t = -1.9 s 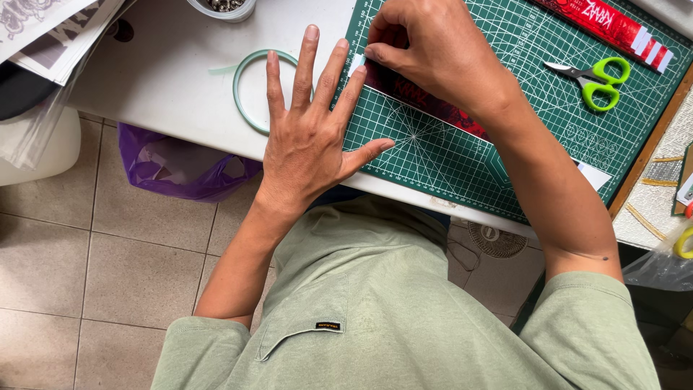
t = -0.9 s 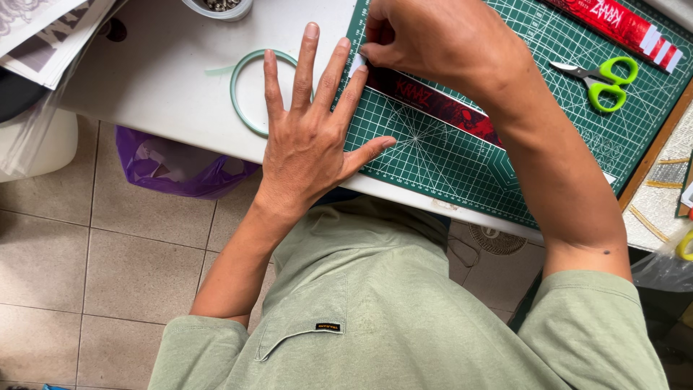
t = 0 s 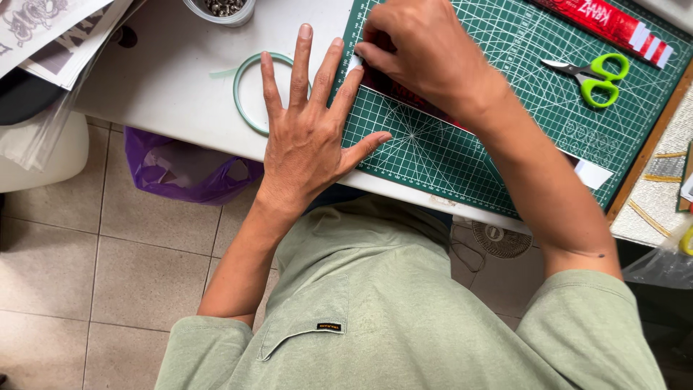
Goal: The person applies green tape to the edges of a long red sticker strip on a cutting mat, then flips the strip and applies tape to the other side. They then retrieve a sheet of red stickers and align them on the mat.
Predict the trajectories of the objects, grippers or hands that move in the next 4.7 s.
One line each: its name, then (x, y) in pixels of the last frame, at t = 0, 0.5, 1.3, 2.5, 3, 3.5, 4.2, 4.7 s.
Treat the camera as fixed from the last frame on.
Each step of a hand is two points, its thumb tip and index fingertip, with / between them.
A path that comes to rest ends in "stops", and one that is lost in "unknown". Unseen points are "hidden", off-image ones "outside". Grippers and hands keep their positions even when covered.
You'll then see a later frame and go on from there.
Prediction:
dark red printed strip: (476, 121) (483, 123) (481, 126) (471, 124) (484, 125) (490, 129) (493, 131) (501, 143)
left hand: (396, 141)/(358, 73) (384, 134)/(351, 76) (356, 60)/(355, 56) (358, 60)/(353, 55) (341, 70)/(345, 55) (351, 70)/(355, 67) (529, 147)/(542, 123) (568, 175)/(564, 174)
right hand: (363, 45)/(372, 37) (376, 97)/(371, 83) (369, 82)/(376, 78) (359, 73)/(369, 80) (353, 76)/(352, 65) (531, 153)/(529, 146) (599, 186)/(608, 175) (609, 213)/(637, 176)

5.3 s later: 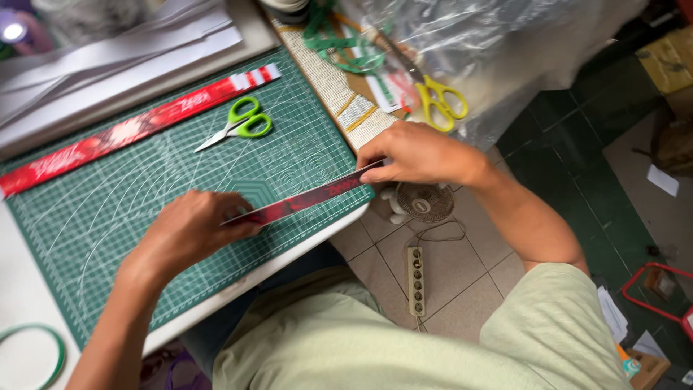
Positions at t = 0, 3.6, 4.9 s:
left hand: (257, 227)/(252, 211) (301, 209)/(302, 187) outside
right hand: (364, 181)/(360, 171) outside outside

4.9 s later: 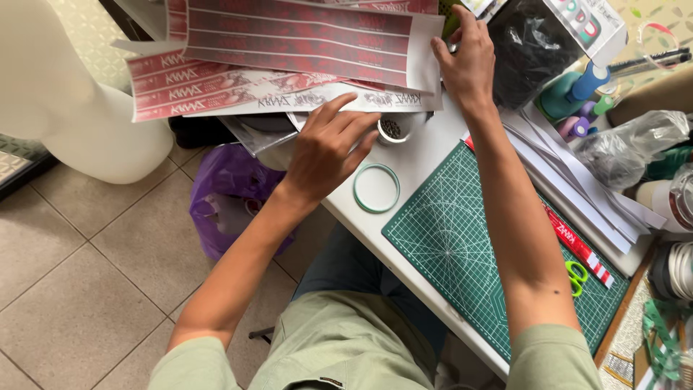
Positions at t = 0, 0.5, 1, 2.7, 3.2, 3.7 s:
pale red four-strip sticker sheet: (260, 89) (260, 89) (260, 89) (473, 254) (487, 283) (494, 275)
dark red multi-strip sticker sheet: (303, 41) (300, 29) (237, 25) (206, 29) hidden hidden
left hand: (375, 134)/(377, 112) (421, 82)/outside outside (293, 5)/(274, 39) unknown

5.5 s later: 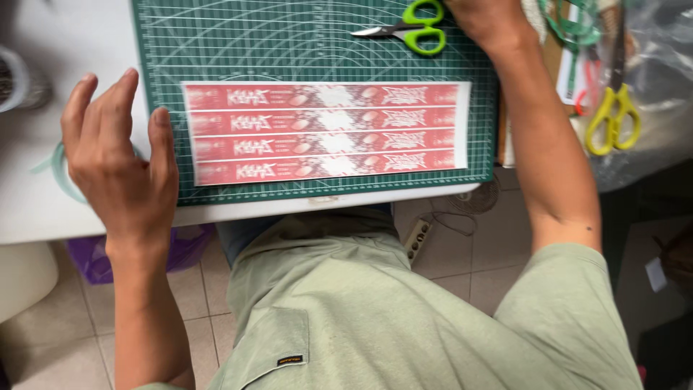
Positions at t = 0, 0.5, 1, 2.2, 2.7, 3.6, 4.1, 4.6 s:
bright red printed strip: hidden hidden (346, 38) (334, 127) (321, 137) (396, 159) (350, 106) (327, 99)

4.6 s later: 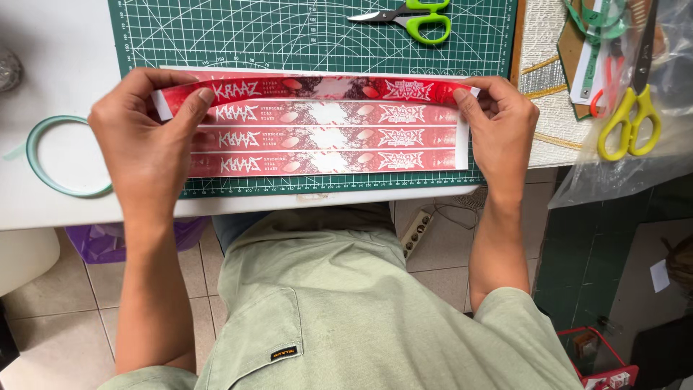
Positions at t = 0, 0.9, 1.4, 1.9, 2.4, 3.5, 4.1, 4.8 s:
left hand: (206, 84)/(196, 80) (197, 89)/(191, 82) (188, 93)/(182, 83) (188, 93)/(178, 84) (187, 93)/(176, 85) (187, 94)/(175, 85) (187, 92)/(175, 85) (176, 90)/(157, 61)
right hand: (457, 93)/(461, 85) (453, 93)/(465, 82) (453, 99)/(464, 92) (453, 96)/(465, 87) (453, 95)/(466, 86) (453, 94)/(465, 89) (453, 93)/(465, 89) (466, 113)/(474, 107)

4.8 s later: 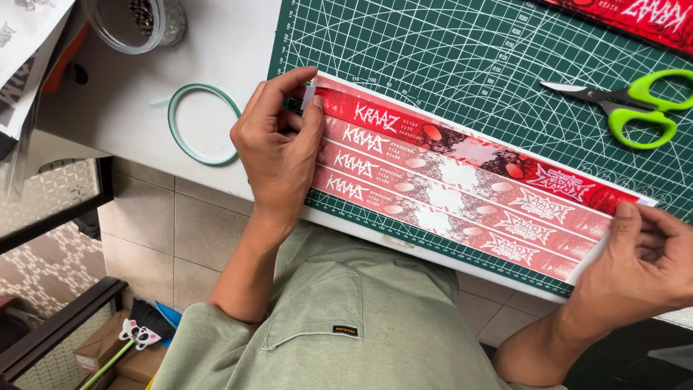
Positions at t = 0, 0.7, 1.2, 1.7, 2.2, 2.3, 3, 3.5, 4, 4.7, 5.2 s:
left hand: (317, 99)/(311, 67) (315, 100)/(309, 68) (317, 93)/(307, 64) (317, 87)/(304, 60) (314, 85)/(305, 60) (313, 85)/(310, 69) (315, 97)/(310, 93) (422, 249)/(433, 149) stops
right hand: (616, 221)/(632, 219) (621, 223)/(633, 223) (622, 222)/(635, 221) (622, 223)/(634, 223) (625, 220)/(636, 220) (623, 217)/(636, 217) (624, 203)/(634, 216) (624, 206)/(632, 214) (561, 233)/(604, 208) (555, 231)/(591, 204) unknown

